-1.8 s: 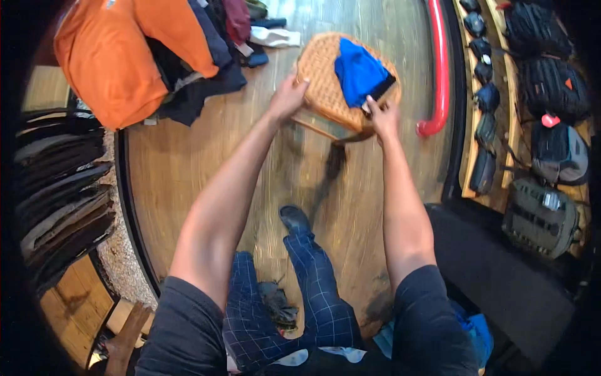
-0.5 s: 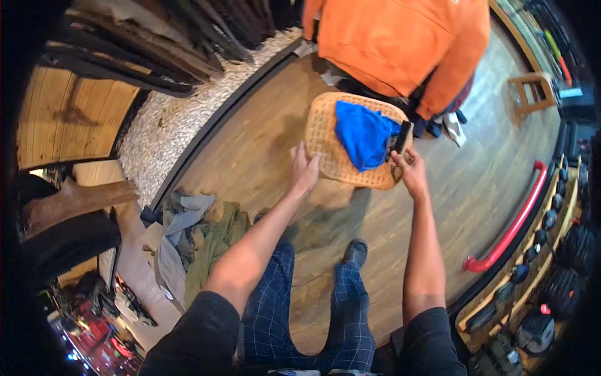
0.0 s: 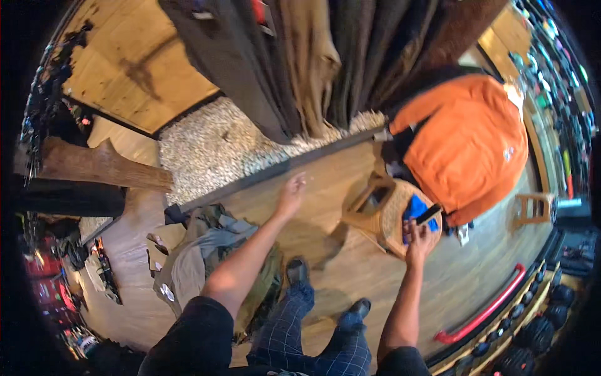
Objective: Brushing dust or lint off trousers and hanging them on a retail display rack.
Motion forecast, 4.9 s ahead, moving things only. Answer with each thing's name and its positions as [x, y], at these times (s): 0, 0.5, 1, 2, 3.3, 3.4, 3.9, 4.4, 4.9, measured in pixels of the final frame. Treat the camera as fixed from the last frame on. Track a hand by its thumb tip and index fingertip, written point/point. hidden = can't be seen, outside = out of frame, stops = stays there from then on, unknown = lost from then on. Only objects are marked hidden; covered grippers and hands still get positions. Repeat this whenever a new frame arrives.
wooden clothes brush: [427, 215] [272, 53] [251, 58] [300, 144] [345, 272] [344, 283] [352, 322] [348, 319] [341, 339]
grey trousers on clip hanger: [230, 70] [230, 70] [220, 40] [245, 74] [263, 173] [267, 185] [276, 215] [280, 216] [246, 220]
left hand: [305, 180]/[303, 174] [211, 72]/[215, 62] [185, 49]/[171, 27] [201, 158]/[204, 154] [271, 313]/[273, 302] [270, 319]/[272, 309] [262, 352]/[279, 338] [290, 348]/[290, 337] [282, 352]/[284, 344]
right hand: [411, 223]/[412, 221] [253, 63]/[273, 52] [239, 64]/[253, 49] [282, 165]/[290, 152] [330, 292]/[331, 279] [330, 301]/[332, 289] [332, 331]/[337, 321] [329, 328]/[340, 320] [326, 349]/[331, 341]

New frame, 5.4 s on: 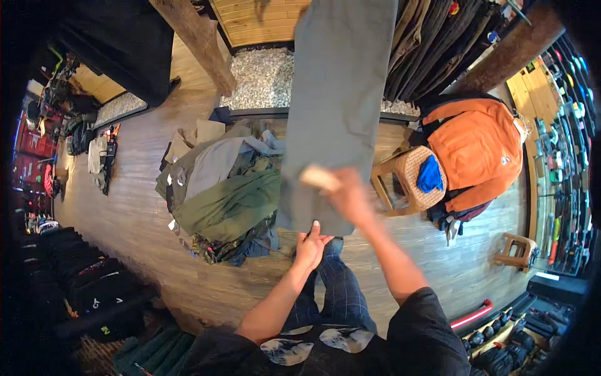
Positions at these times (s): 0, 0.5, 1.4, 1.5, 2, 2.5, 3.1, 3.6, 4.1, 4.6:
wooden clothes brush: [320, 179] [313, 165] [367, 131] [367, 128] [380, 140] [390, 139] [358, 100] [389, 71] [374, 48] [394, 43]
grey trousers on clip hanger: [338, 108] [348, 105] [348, 93] [350, 92] [361, 69] [364, 64] [344, 53] [343, 44] [339, 43] [346, 36]
left hand: [319, 221]/[324, 218] [325, 228]/[331, 223] [332, 220]/[336, 218] [328, 221]/[332, 224] [326, 131]/[320, 117] [326, 139]/[339, 124] [315, 146]/[326, 136] [311, 142]/[322, 131] [315, 146]/[325, 136] [320, 142]/[327, 135]
right hand: [346, 179]/[350, 174] [336, 162]/[338, 154] [372, 134]/[368, 134] [373, 134]/[368, 132] [390, 145]/[381, 140] [396, 144]/[393, 142] [358, 117]/[361, 111] [376, 80]/[380, 79] [369, 64]/[374, 62] [396, 46]/[394, 46]

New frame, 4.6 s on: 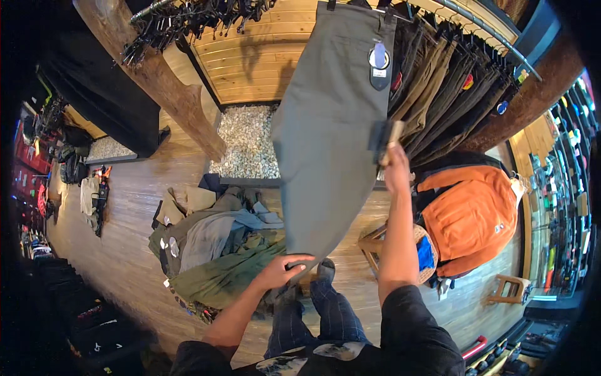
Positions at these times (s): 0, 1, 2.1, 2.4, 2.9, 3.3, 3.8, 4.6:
wooden clothes brush: [388, 140] [387, 161] [383, 126] [358, 92] [336, 67] [336, 37] [359, 57] [343, 109]
grey trousers on clip hanger: [333, 136] [352, 105] [339, 108] [335, 107] [329, 108] [327, 104] [329, 101] [316, 98]
left hand: [305, 268]/[312, 259] [324, 160]/[333, 158] [315, 194]/[314, 171] [305, 192]/[305, 169] [303, 193]/[305, 172] [298, 190]/[303, 170] [291, 188]/[295, 168] [276, 174]/[272, 154]
right hand: [389, 146]/[387, 141] [397, 168]/[382, 161] [377, 133]/[387, 130] [353, 112]/[359, 107] [352, 79]/[357, 73] [350, 48]/[359, 42] [358, 70]/[371, 62] [346, 119]/[351, 112]

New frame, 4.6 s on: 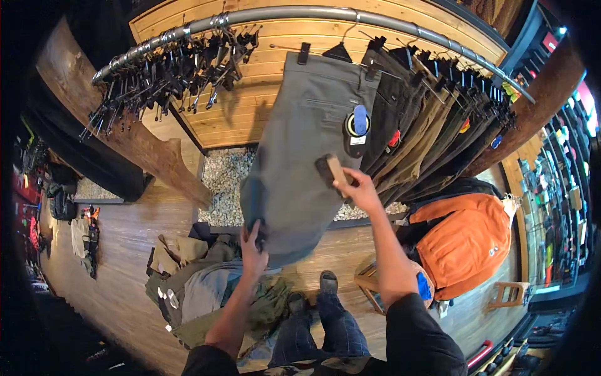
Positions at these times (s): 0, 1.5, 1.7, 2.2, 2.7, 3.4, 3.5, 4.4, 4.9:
wooden clothes brush: [332, 173] [300, 168] [337, 139] [376, 151] [371, 145] [300, 126] [333, 114] [285, 107] [293, 79]
grey trousers on clip hanger: [302, 160] [277, 157] [289, 158] [312, 147] [309, 159] [284, 167] [289, 165] [294, 138] [293, 140]
left hand: [268, 244]/[261, 224] [245, 228]/[242, 218] [248, 213]/[246, 204] [280, 215]/[278, 207] [279, 227]/[274, 218] [277, 241]/[276, 235] [276, 235]/[275, 229] [276, 135]/[269, 121] [280, 142]/[271, 129]
right hand: [336, 186]/[340, 175] [300, 136]/[286, 142] [338, 142]/[327, 144] [370, 161]/[369, 158] [366, 153]/[367, 155] [313, 133]/[322, 129] [324, 121]/[329, 122] [306, 128]/[311, 113] [312, 96]/[319, 90]

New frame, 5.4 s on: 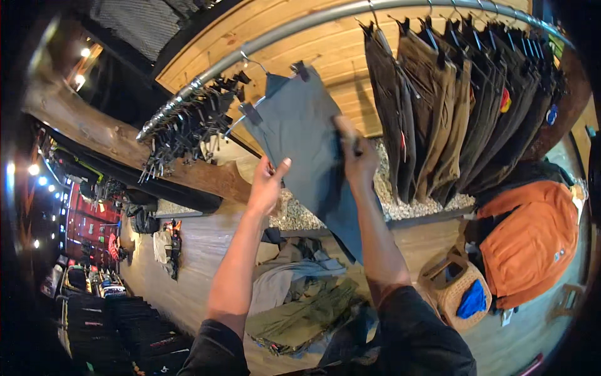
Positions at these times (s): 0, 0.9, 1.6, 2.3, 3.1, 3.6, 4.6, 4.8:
wooden clothes brush: [345, 132] [332, 190] [375, 242] [369, 224] [365, 247] [439, 297] hidden hidden
grey trousers on clip hanger: [310, 155] [300, 136] [307, 161] [286, 165] [298, 155] [310, 183] [342, 162] [336, 154]
left hand: [288, 162]/[286, 157] [317, 184]/[329, 187] [331, 229]/[336, 220] [333, 229]/[340, 224] [344, 244]/[345, 239] [344, 255]/[344, 250] [371, 265]/[367, 262] [334, 232]/[341, 228]
right hand: [328, 150]/[338, 140] [324, 195]/[333, 189] [372, 242]/[375, 242] [357, 230]/[360, 228] [361, 251]/[366, 248] [433, 295]/[439, 294] [379, 220]/[381, 209] [310, 130]/[322, 132]

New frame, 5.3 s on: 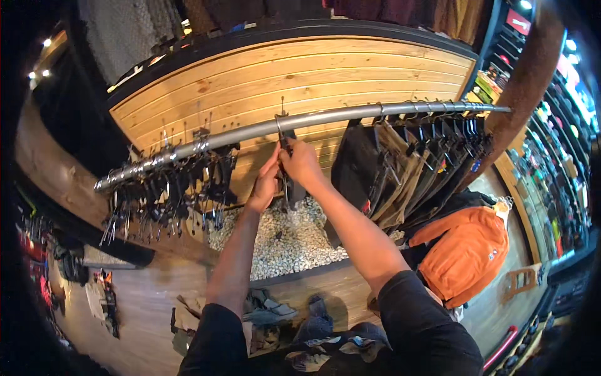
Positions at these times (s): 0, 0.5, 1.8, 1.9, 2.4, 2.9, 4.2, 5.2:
grey trousers on clip hanger: [292, 179] [321, 202] [367, 171] [363, 215] stops
olive green trousers: [256, 361] [256, 361] [256, 361] [256, 361] [256, 361] [256, 361] [268, 373] [260, 331]
left hand: [277, 163]/[277, 145] [331, 169]/[338, 144] [388, 206]/[393, 204] [388, 222]/[392, 218] [308, 303]/[308, 295] [267, 375]/[265, 371] outside outside/[218, 375]
right hand: [281, 152]/[286, 146] [342, 150]/[345, 150] [429, 197]/[429, 189] [431, 215]/[431, 208] [363, 292]/[361, 286] [295, 347]/[292, 342] outside outside/[250, 370]

